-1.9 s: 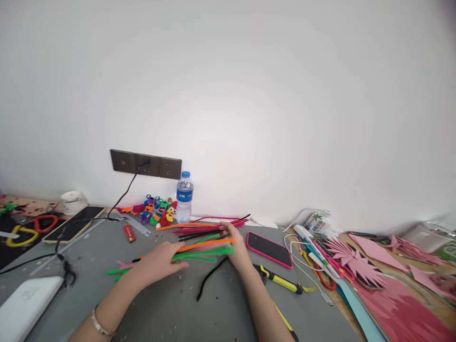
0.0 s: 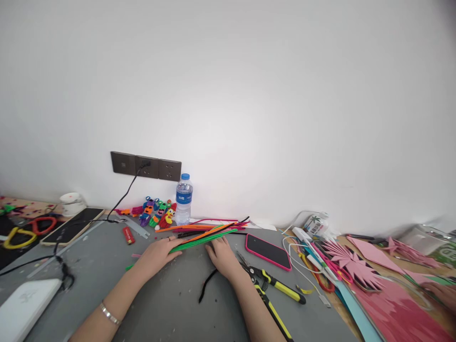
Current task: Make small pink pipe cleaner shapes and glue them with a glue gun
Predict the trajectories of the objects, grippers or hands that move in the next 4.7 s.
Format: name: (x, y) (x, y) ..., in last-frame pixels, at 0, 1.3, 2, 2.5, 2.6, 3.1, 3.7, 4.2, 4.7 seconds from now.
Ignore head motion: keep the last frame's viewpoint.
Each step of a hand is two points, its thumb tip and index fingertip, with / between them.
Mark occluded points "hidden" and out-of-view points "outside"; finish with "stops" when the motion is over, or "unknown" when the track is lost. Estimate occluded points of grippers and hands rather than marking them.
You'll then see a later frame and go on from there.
bunch of mostly green pipe cleaners: (187, 245) (186, 261) (177, 262) (184, 263) stops
orange pipe cleaner: (199, 237) (197, 259) (182, 252) (191, 246) (191, 248) (190, 247) (196, 245) (203, 247) (198, 244)
long black pipe cleaner: (212, 234) (206, 242) (204, 239) (198, 240) (198, 240) (194, 248) (197, 244) (198, 243) (205, 240)
left hand: (180, 250)/(185, 241) (180, 255)/(184, 254) (179, 250)/(184, 248) (182, 254)/(183, 256) (183, 250)/(182, 255) (178, 252)/(179, 253) (172, 240)/(162, 253) (176, 243)/(177, 251) (178, 244)/(178, 253)
right hand: (209, 246)/(204, 241) (230, 232)/(224, 232) (203, 248)/(198, 249) (212, 245)/(204, 241) (211, 246)/(203, 245) (204, 251)/(199, 250) (219, 242)/(213, 241) (249, 232)/(235, 231) (207, 250)/(200, 252)

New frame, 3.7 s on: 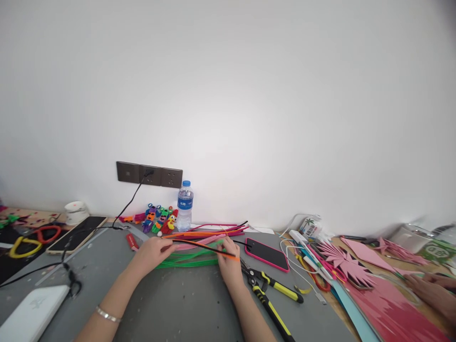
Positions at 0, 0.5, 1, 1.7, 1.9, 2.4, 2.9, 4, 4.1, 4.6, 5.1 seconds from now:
pink pipe cleaner: (184, 248) (184, 248) (190, 249) (175, 211) (168, 205) (211, 252) (234, 255) (205, 235) (205, 237) (203, 255) (203, 252)
pink pipe cleaner: hidden hidden hidden (175, 213) (181, 209) (206, 254) (197, 242) (166, 259) stops
long black pipe cleaner: (201, 245) (201, 243) (235, 251) stops
left hand: (176, 244)/(166, 258) (180, 247)/(180, 255) (182, 248)/(181, 257) (169, 230)/(171, 232) (162, 230)/(166, 228) (191, 255)/(194, 262) (183, 248)/(179, 259) (194, 241)/(193, 252) (195, 242)/(195, 253) (203, 253)/(204, 264) (203, 253)/(197, 266)
right hand: (220, 245)/(214, 245) (248, 235)/(235, 234) (210, 253)/(203, 255) (225, 240)/(220, 233) (224, 240)/(221, 233) (213, 244)/(207, 253) (247, 232)/(243, 248) (222, 244)/(214, 246) (215, 249)/(211, 250) (210, 249)/(207, 248) (208, 250)/(206, 251)

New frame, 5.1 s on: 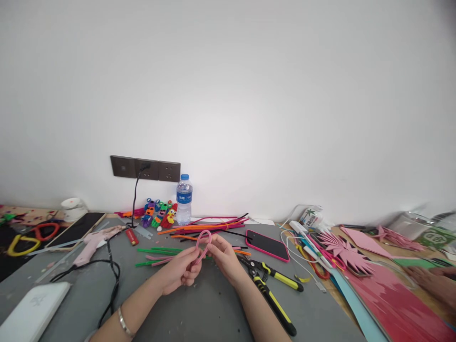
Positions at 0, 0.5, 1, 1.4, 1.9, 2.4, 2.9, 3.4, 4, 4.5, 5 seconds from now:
yellow and black pliers: (262, 277) (262, 277) (262, 277) (262, 277) (262, 277) (262, 277) (262, 277) (262, 277) (260, 280) (278, 292) (210, 267)
pink pipe cleaner: (202, 249) (203, 252) (207, 256) (207, 257) (206, 259) (206, 261) (207, 276) (206, 276) (202, 269) (198, 252) (186, 237)
left hand: (203, 247)/(198, 259) (203, 243)/(207, 272) (208, 258)/(214, 269) (209, 261)/(211, 270) (209, 266)/(210, 276) (210, 267)/(210, 276) (212, 282)/(212, 291) (210, 280)/(209, 290) (208, 271)/(210, 276) (204, 253)/(204, 258) (188, 239)/(192, 245)
right hand: (208, 244)/(207, 245) (208, 247)/(206, 249) (212, 241)/(211, 244) (210, 244)/(210, 245) (212, 242)/(210, 233) (215, 243)/(209, 242) (221, 238)/(215, 258) (220, 236)/(220, 260) (268, 294)/(264, 264) (280, 311)/(274, 288) (216, 261)/(206, 261)

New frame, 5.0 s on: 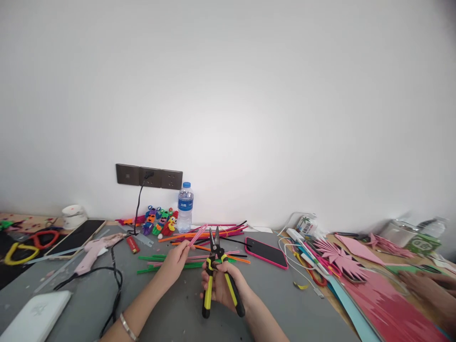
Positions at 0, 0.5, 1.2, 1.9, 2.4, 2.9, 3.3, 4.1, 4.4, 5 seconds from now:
yellow and black pliers: (218, 266) (218, 272) (224, 269) (254, 257) (237, 265) (230, 270) (231, 265) (234, 261) stops
pink pipe cleaner: (192, 241) (197, 244) (202, 246) (209, 294) stops
pink pipe cleaner: hidden hidden hidden hidden (192, 256) (182, 213) (208, 241) (224, 231) (227, 241) (224, 258)
left hand: (190, 245)/(194, 251) (192, 248)/(197, 252) (192, 252)/(199, 251) (202, 273)/(203, 279) (186, 254)/(186, 260) (170, 232)/(173, 227) (193, 249)/(193, 253) (200, 250)/(198, 265) (211, 260)/(210, 275) (221, 281)/(219, 287)
right hand: (218, 267)/(209, 267) (220, 273)/(205, 275) (220, 272)/(214, 270) (255, 250)/(247, 247) (240, 281)/(228, 256) (231, 281)/(221, 254) (230, 266)/(229, 250) (245, 254)/(241, 248) (230, 263)/(226, 264) (226, 265)/(225, 268)

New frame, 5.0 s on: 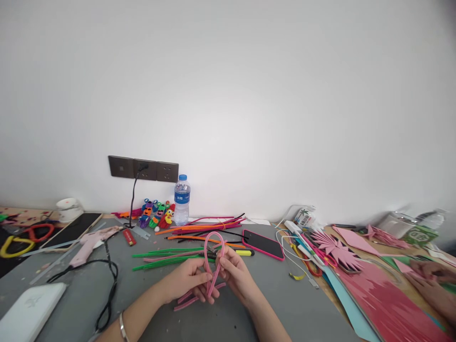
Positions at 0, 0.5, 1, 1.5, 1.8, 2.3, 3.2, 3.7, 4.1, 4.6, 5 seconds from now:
yellow and black pliers: (229, 255) (229, 255) (229, 255) (229, 255) (229, 255) (229, 255) (230, 264) (236, 266) (216, 282) (221, 279) (230, 276)
pink pipe cleaner: (214, 255) (212, 262) (216, 280) (211, 283) (210, 281) (204, 281) (183, 251) (187, 250) (188, 249) (191, 254) (192, 252)
left hand: (215, 274)/(214, 279) (217, 289)/(217, 297) (217, 312)/(215, 326) (214, 304)/(210, 315) (210, 300)/(206, 309) (213, 271)/(217, 285) (196, 244)/(193, 256) (196, 245)/(196, 257) (197, 243)/(197, 258) (200, 249)/(199, 265) (198, 248)/(197, 264)
right hand: (221, 257)/(220, 260) (219, 260)/(220, 262) (219, 286)/(218, 286) (226, 251)/(226, 253) (226, 252)/(226, 246) (220, 259)/(224, 259) (244, 276)/(233, 250) (244, 268)/(229, 263) (228, 273)/(212, 292) (225, 271)/(215, 280) (226, 269)/(224, 276)

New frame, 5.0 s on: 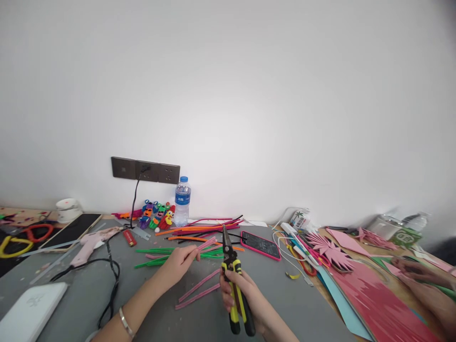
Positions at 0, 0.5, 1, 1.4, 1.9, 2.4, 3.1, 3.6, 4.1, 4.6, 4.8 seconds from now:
yellow and black pliers: (232, 273) (244, 267) (246, 266) (246, 265) (246, 266) (246, 266) (249, 269) stops
pink pipe cleaner: (199, 291) (199, 291) (199, 291) (199, 291) (199, 291) (199, 291) (199, 291) (214, 280) (211, 278) stops
pink pipe cleaner: (199, 249) (208, 292) (199, 290) (199, 290) (199, 290) (199, 290) (199, 290) (181, 275) (192, 273) (198, 274) (198, 274)
pink pipe cleaner: (158, 256) (158, 256) (158, 256) (158, 256) (186, 257) (173, 220) (153, 221) (136, 222) (177, 236) (204, 242) (214, 237)
left hand: (200, 248)/(198, 264) (206, 272)/(209, 270) (181, 248)/(185, 254) (184, 255)/(186, 257) (184, 258)/(187, 262) (168, 227)/(169, 227) (154, 216)/(154, 224) (158, 220)/(159, 218) (191, 237)/(188, 242) (196, 239)/(197, 247) (182, 228)/(181, 235)
right hand: (227, 268)/(224, 275) (240, 276)/(243, 265) (243, 269)/(248, 259) (243, 270)/(249, 259) (242, 269)/(249, 259) (242, 269)/(248, 258) (211, 266)/(206, 256) (195, 278)/(186, 285) (191, 283)/(190, 275) (229, 241)/(220, 252) (246, 238)/(240, 247)

